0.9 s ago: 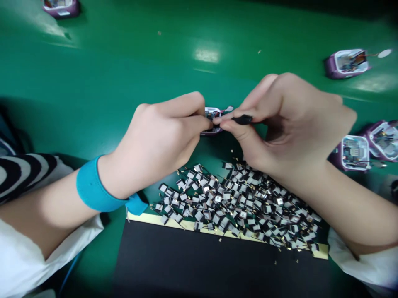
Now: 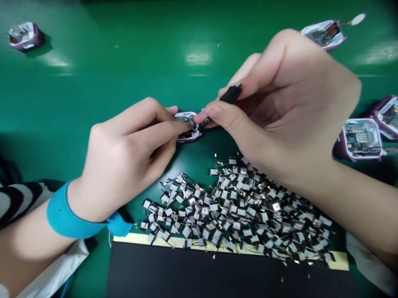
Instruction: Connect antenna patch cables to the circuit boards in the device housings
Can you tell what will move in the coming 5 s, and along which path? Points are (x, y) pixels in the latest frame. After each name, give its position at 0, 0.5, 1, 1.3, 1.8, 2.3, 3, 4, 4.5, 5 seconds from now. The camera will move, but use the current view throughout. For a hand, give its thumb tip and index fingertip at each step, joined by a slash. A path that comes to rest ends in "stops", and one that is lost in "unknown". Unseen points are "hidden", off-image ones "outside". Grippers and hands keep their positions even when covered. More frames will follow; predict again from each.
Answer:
purple device housing with circuit board: (187, 127) (182, 128) (172, 130) (167, 132) (171, 134) (191, 142) (190, 148) (180, 139) (179, 142) (171, 140)
black stick tool: (226, 99) (226, 102) (211, 126) (197, 130) hidden hidden hidden hidden hidden hidden
left hand: (178, 136)/(192, 131) (186, 148)/(190, 91) (180, 143)/(183, 99) (178, 144)/(180, 112) (191, 148)/(175, 103) (190, 155)/(201, 77) (194, 163)/(193, 75) (192, 159)/(172, 85) (193, 161)/(175, 99) (190, 162)/(169, 97)
right hand: (210, 103)/(254, 107) (212, 108)/(251, 115) (203, 127)/(225, 146) (195, 135)/(217, 152) unknown

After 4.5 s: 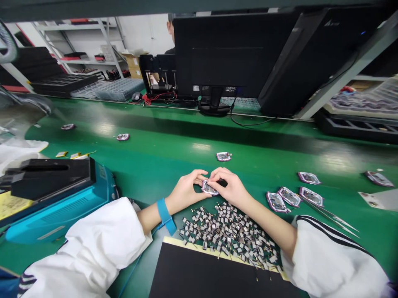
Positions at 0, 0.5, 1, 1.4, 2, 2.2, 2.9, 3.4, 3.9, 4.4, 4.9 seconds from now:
purple device housing with circuit board: (210, 188) (208, 187) (207, 183) (208, 174) (186, 156) stops
purple device housing with circuit board: (223, 156) (223, 156) (223, 156) (216, 156) (209, 155) (214, 167) (214, 195) (216, 195) (220, 196) (224, 198) (223, 199)
small antenna patch with cable: hidden hidden hidden hidden (208, 211) (212, 208) (208, 195) (211, 194) (216, 195) stops
left hand: (212, 197)/(209, 176) (212, 197)/(207, 175) (212, 193)/(205, 173) (212, 180)/(203, 161) (202, 207)/(211, 216) (203, 209)/(212, 208) (207, 199)/(210, 197) (210, 195)/(213, 195) (213, 199)/(215, 198) stops
right hand: (209, 181)/(212, 185) (210, 182)/(209, 183) (207, 179)/(210, 181) (207, 168)/(205, 168) (210, 160)/(209, 153) (215, 173)/(214, 164) (216, 203)/(211, 190) (216, 194)/(213, 185) (217, 200)/(214, 187) stops

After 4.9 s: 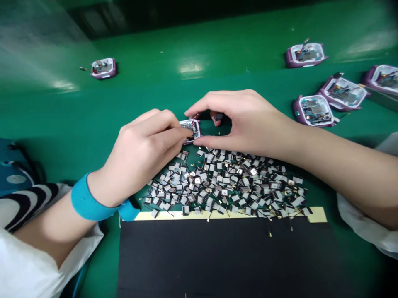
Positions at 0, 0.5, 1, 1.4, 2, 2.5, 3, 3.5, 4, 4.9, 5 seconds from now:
purple device housing with circuit board: (190, 131) (190, 133) (187, 134) (181, 135) (174, 137) (172, 139) (168, 130) (197, 124) (197, 121) hidden hidden
black stick tool: (218, 117) (218, 117) (233, 98) (223, 104) (201, 125) (201, 123) (215, 98) (219, 116) hidden hidden hidden
left hand: (188, 140)/(194, 135) (188, 140)/(193, 134) (189, 139)/(190, 137) (187, 138)/(186, 141) (187, 137)/(180, 147) (186, 137)/(182, 148) (182, 142)/(186, 131) (189, 139)/(200, 78) (195, 139)/(200, 78) (197, 140)/(193, 83) (197, 139)/(192, 82)
right hand: (196, 143)/(189, 120) (195, 144)/(188, 121) (217, 104)/(202, 107) (213, 115)/(209, 112) (197, 128)/(200, 133) (192, 126)/(208, 134) (208, 87)/(210, 95) (203, 124)/(199, 122) (208, 116)/(207, 114) (207, 105)/(201, 110) (204, 104)/(200, 107)

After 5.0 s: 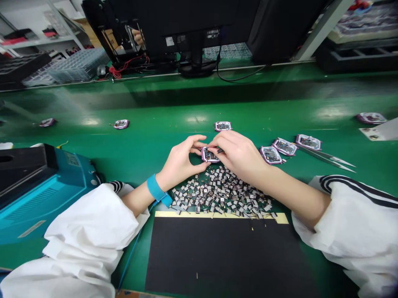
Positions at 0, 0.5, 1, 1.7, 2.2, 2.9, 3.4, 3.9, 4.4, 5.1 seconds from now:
purple device housing with circuit board: (210, 154) (206, 156) (204, 156) (167, 123) (159, 128) stops
purple device housing with circuit board: (223, 126) (223, 126) (223, 126) (208, 127) (202, 127) (201, 157) (199, 153) (198, 158) (201, 158) (204, 158)
small antenna patch with cable: hidden hidden hidden hidden (195, 174) (191, 161) (190, 157) (194, 160) (201, 161) (202, 161)
left hand: (208, 165)/(207, 140) (209, 165)/(205, 143) (207, 166)/(203, 143) (175, 132)/(171, 122) (195, 171)/(197, 172) (190, 168)/(197, 159) (191, 159)/(191, 156) (193, 160)/(197, 160) (198, 162)/(201, 163) (200, 163)/(202, 164)
right hand: (212, 149)/(210, 150) (209, 151)/(210, 153) (206, 151)/(208, 152) (213, 132)/(212, 121) (206, 133)/(206, 127) (205, 166)/(204, 153) (203, 160)/(192, 136) (205, 165)/(196, 145) (201, 168)/(197, 155) (201, 168)/(197, 156)

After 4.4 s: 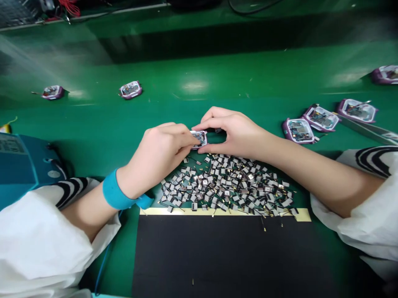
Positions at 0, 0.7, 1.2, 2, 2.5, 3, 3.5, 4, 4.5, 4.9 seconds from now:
purple device housing with circuit board: (198, 139) (201, 139) (201, 140) (200, 140) (195, 139) (194, 139) (193, 140) (194, 142) (201, 135) (208, 134)
black stick tool: hidden (217, 130) (217, 130) (230, 119) (212, 131) (210, 136) (210, 135) (210, 132) hidden hidden
left hand: (194, 144)/(198, 145) (196, 145)/(199, 146) (196, 144)/(199, 145) (197, 145)/(200, 144) (195, 143)/(192, 149) (194, 143)/(193, 149) (194, 143)/(190, 150) (194, 143)/(195, 148) (189, 147)/(204, 117) (204, 145)/(206, 105)
right hand: (198, 151)/(192, 134) (199, 151)/(193, 134) (198, 150)/(194, 134) (218, 127)/(213, 115) (204, 136)/(207, 137) (202, 143)/(210, 145) (201, 139)/(215, 146) (197, 136)/(217, 143) (216, 116)/(218, 119) (211, 131)/(208, 132)

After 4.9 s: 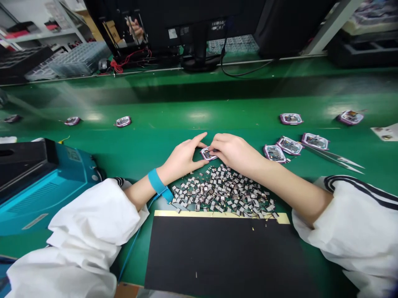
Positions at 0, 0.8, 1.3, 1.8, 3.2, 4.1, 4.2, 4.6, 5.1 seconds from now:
purple device housing with circuit board: (209, 153) (208, 158) (204, 152) (207, 154) (203, 152) (208, 155) (207, 156) (190, 127) (163, 114)
purple device housing with circuit board: (290, 118) (290, 118) (290, 118) (290, 118) (290, 118) (290, 118) (290, 118) (290, 118) (232, 121)
left hand: (207, 161)/(208, 134) (208, 168)/(211, 137) (206, 162)/(204, 132) (208, 165)/(204, 134) (208, 165)/(201, 142) (207, 167)/(201, 140) (207, 168)/(202, 141) (193, 139)/(182, 120) (175, 121)/(171, 109)
right hand: (212, 151)/(210, 152) (207, 151)/(207, 153) (207, 147)/(207, 149) (208, 148)/(208, 149) (209, 151)/(211, 152) (205, 149)/(206, 149) (205, 150)/(203, 151) (234, 122)/(228, 112) (233, 131)/(233, 119)

